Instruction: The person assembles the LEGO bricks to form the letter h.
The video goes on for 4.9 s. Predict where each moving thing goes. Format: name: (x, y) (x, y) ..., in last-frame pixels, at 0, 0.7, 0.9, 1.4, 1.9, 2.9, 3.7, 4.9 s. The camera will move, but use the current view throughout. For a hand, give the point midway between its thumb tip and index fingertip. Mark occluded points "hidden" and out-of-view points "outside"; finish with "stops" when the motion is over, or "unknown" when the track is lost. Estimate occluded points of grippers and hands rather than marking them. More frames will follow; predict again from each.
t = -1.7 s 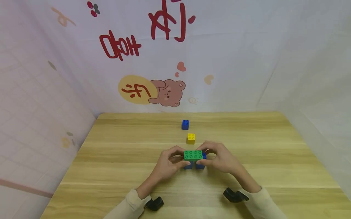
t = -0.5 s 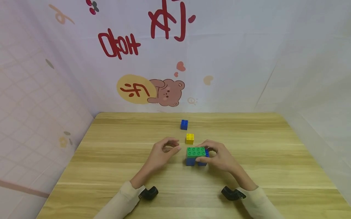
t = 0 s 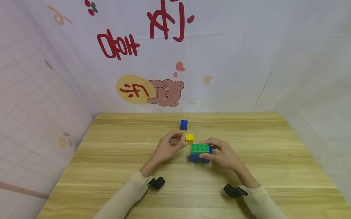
yellow LEGO brick: (190, 139) (190, 139) (191, 139) (188, 139) (185, 138) (184, 136) (193, 138) (197, 142)
left hand: (185, 139) (191, 140) (191, 140) (190, 141) (185, 139) (185, 137) (193, 138) (198, 143)

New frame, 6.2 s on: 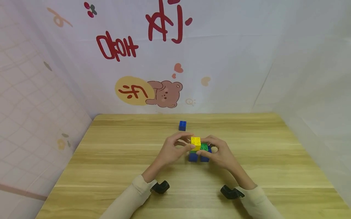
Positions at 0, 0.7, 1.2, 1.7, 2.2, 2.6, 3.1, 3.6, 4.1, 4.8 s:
left hand: (194, 141) (181, 126) (181, 124) (183, 125) (184, 124) (184, 125) (185, 127) stops

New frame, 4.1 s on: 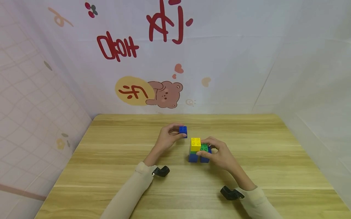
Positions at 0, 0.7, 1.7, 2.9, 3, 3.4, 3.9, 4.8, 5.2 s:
small blue LEGO brick: (183, 131) (183, 130) (194, 133) (197, 136) (197, 136) (197, 136) (198, 137) (195, 138) (192, 137)
left hand: (185, 131) (184, 130) (196, 134) (199, 138) (199, 138) (199, 139) (199, 139) (194, 147) (190, 146)

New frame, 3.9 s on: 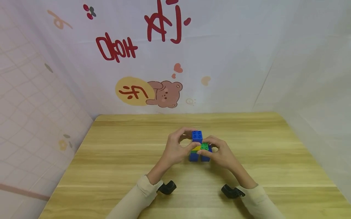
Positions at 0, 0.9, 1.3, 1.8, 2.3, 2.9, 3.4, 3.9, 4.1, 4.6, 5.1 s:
green and blue LEGO assembly: (201, 152) (199, 152) (196, 151) (193, 151) (192, 150) (191, 149) (190, 150) stops
yellow LEGO brick: (197, 148) (194, 147) (191, 146) (187, 145) (186, 142) (186, 137) (184, 134) stops
small blue LEGO brick: (197, 136) (195, 137) (191, 136) (188, 136) (187, 132) (186, 126) (183, 123) (183, 124) (183, 125) stops
left hand: (199, 138) (194, 146) (190, 146) (186, 149) (185, 148) (183, 144) (181, 144) (181, 146) stops

